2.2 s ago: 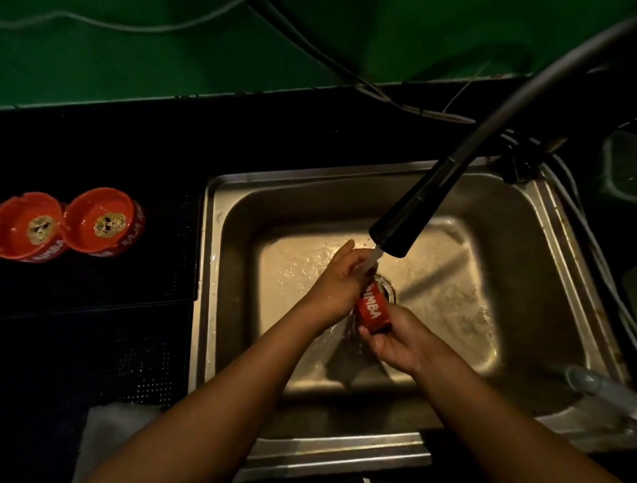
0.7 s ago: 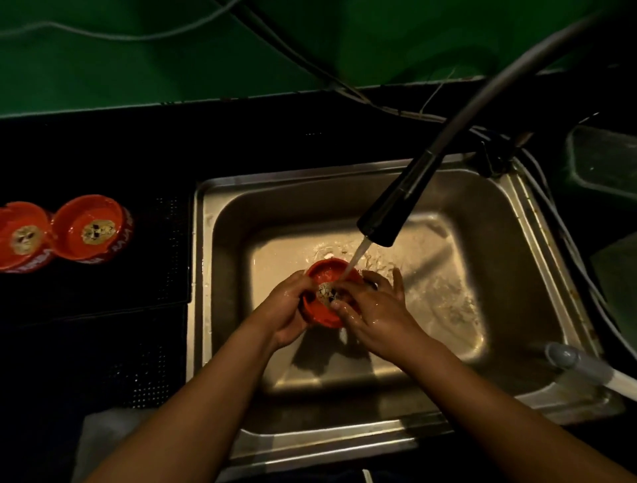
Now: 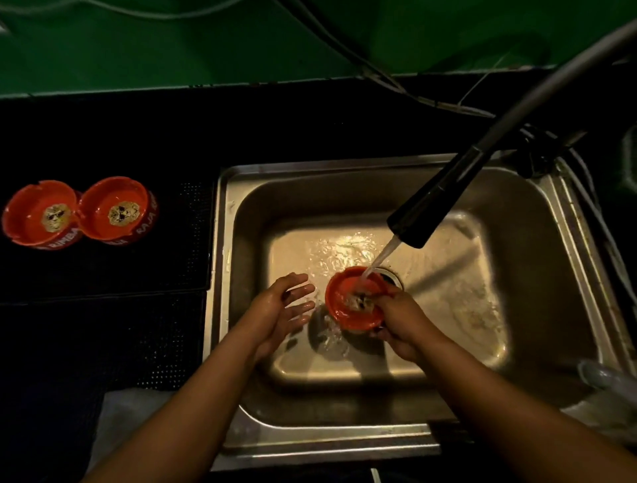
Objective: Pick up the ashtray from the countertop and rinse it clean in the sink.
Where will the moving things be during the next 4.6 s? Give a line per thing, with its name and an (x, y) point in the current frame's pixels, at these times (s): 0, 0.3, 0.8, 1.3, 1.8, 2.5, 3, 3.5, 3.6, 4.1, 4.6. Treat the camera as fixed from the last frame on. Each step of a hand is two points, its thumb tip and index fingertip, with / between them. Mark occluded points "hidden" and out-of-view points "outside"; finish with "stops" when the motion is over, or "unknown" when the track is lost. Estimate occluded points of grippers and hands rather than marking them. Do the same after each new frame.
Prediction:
red ashtray: (356, 299) (345, 297) (385, 306) (324, 286) (371, 297) (361, 301) (371, 285) (362, 284) (349, 276) (327, 302) (232, 321)
left hand: (297, 277)/(311, 277) (325, 277)/(339, 278) (399, 268)/(395, 267) (302, 251)/(325, 269) (370, 327)/(375, 306) (310, 282)/(326, 287) (335, 259)/(352, 261) (353, 231)/(362, 263) (330, 238)/(349, 263) (342, 325)/(326, 301) (213, 316)/(216, 314)
right hand: (358, 291)/(355, 280) (359, 296)/(348, 278) (367, 306)/(349, 307) (353, 259)/(331, 267) (373, 291)/(363, 281) (367, 297)/(365, 273) (384, 269)/(388, 244) (399, 273)/(346, 304) (395, 268)/(350, 293) (363, 287)/(348, 291) (298, 314)/(286, 315)

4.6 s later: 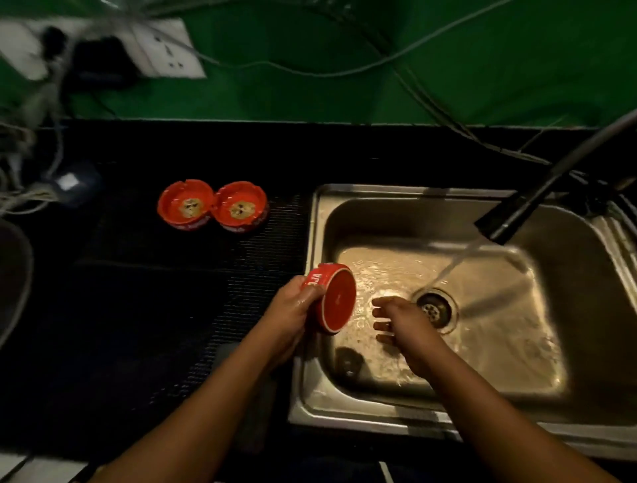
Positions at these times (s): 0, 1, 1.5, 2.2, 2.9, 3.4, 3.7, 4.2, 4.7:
red ashtray: (330, 298) (175, 251) (168, 256) stops
red ashtray: hidden hidden outside outside (425, 9) (407, 289) (444, 289) (441, 295) (418, 299)
left hand: (329, 283)/(328, 284) (188, 282)/(186, 249) (330, 158)/(332, 133) outside (334, 87)/(351, 98) (386, 284)/(387, 283) (430, 275)/(435, 281) (427, 273)/(426, 281) (402, 290)/(410, 284)
right hand: (380, 303)/(369, 303) (241, 288)/(244, 267) (364, 127)/(364, 117) outside (425, 85)/(432, 69) (425, 323)/(421, 305) (485, 296)/(478, 296) (482, 284)/(458, 288) (429, 295)/(420, 273)

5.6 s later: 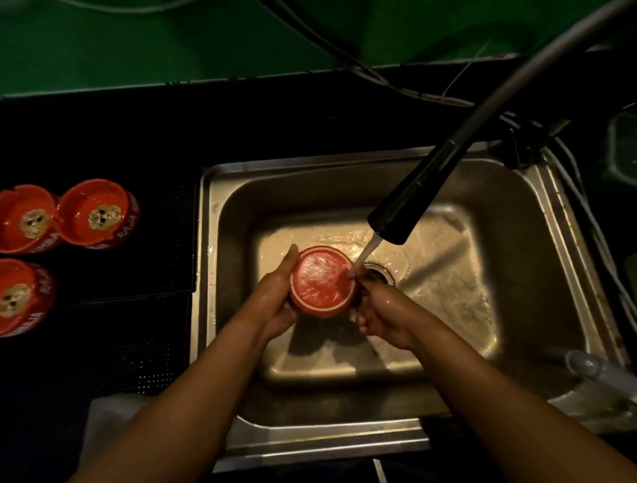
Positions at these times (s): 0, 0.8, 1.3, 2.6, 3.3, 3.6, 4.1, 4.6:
red ashtray: (322, 281) (353, 278) (329, 289) (346, 280) (354, 283) (344, 279) (332, 277) (338, 317)
left hand: (300, 249)/(323, 267) (315, 282)/(317, 279) (310, 266)/(333, 280) (368, 314)/(368, 290) (364, 304)/(365, 293) (318, 253)/(321, 247) (335, 248)/(352, 252) (318, 270)/(336, 295)
right hand: (354, 268)/(338, 295) (350, 286)/(352, 267) (357, 285)/(332, 265) (361, 256)/(333, 272) (365, 266)/(339, 275) (340, 267)/(347, 249) (330, 264)/(347, 228) (360, 273)/(339, 289)

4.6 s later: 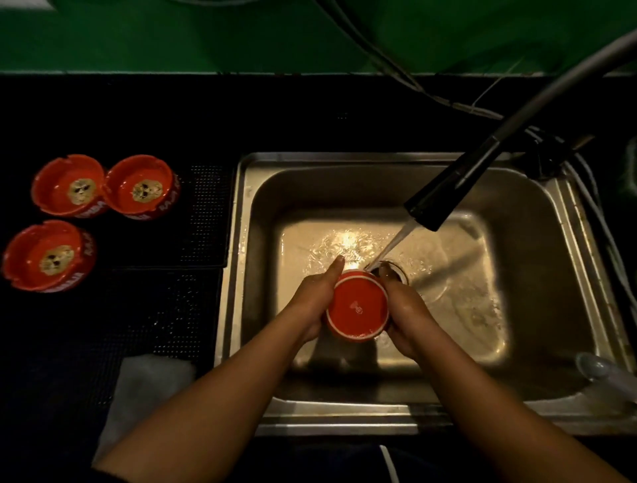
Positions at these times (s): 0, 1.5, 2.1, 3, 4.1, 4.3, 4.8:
red ashtray: (357, 305) (121, 255) stops
red ashtray: hidden hidden outside outside (347, 272) (379, 286) (357, 272)
left hand: (344, 256)/(358, 283) (178, 240)/(182, 214) outside outside (337, 255)/(338, 254) (369, 266)/(372, 260) (331, 237)/(351, 260)
right hand: (383, 263)/(361, 278) (214, 233)/(219, 222) outside outside (412, 268)/(400, 270) (415, 261)/(395, 268) (372, 278)/(363, 248)

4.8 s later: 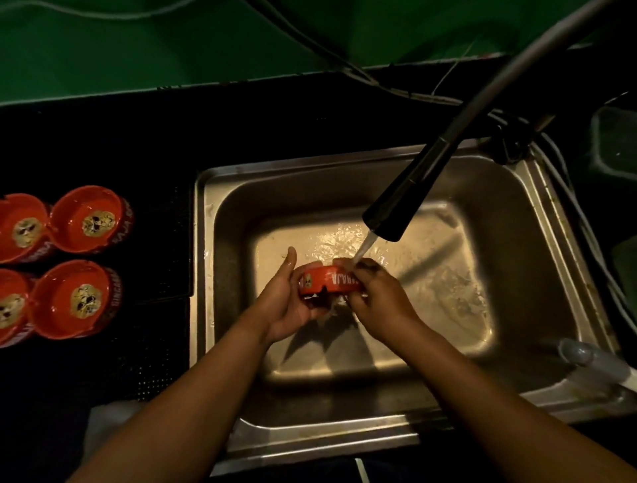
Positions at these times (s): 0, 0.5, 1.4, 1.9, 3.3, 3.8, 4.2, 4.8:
red ashtray: (330, 283) (368, 288) (363, 296) (350, 295) (323, 287) (361, 285) (353, 289) (374, 290)
left hand: (300, 250)/(326, 268) (367, 239)/(374, 243) (372, 310)/(370, 283) (294, 280)/(298, 279) (303, 257)/(322, 268) (362, 313)/(362, 299) (290, 291)/(300, 296) (360, 248)/(366, 239)
right hand: (347, 288)/(334, 257) (353, 293)/(336, 301) (368, 270)/(355, 281) (353, 299)/(354, 280) (350, 263)/(327, 278) (365, 278)/(357, 269) (357, 280)/(353, 271) (374, 280)/(370, 258)

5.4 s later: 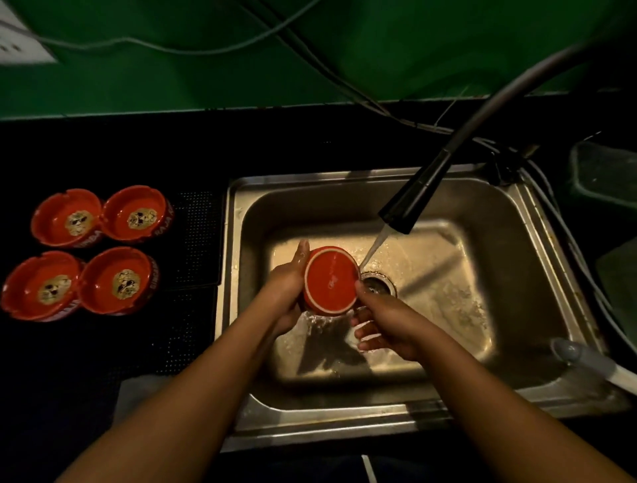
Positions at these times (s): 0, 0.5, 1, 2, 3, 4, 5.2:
red ashtray: (331, 281) (273, 319) (36, 365) (24, 360) stops
red ashtray: hidden hidden hidden outside outside (345, 308) (346, 276)
left hand: (307, 241)/(327, 266) (249, 288)/(269, 305) (54, 393)/(45, 361) (290, 163)/(293, 127) outside (322, 286)/(329, 279) (318, 260)/(341, 278)
right hand: (356, 278)/(343, 309) (324, 309)/(314, 318) (141, 362)/(143, 330) (316, 152)/(312, 148) outside (362, 304)/(358, 293) (362, 282)/(347, 256)

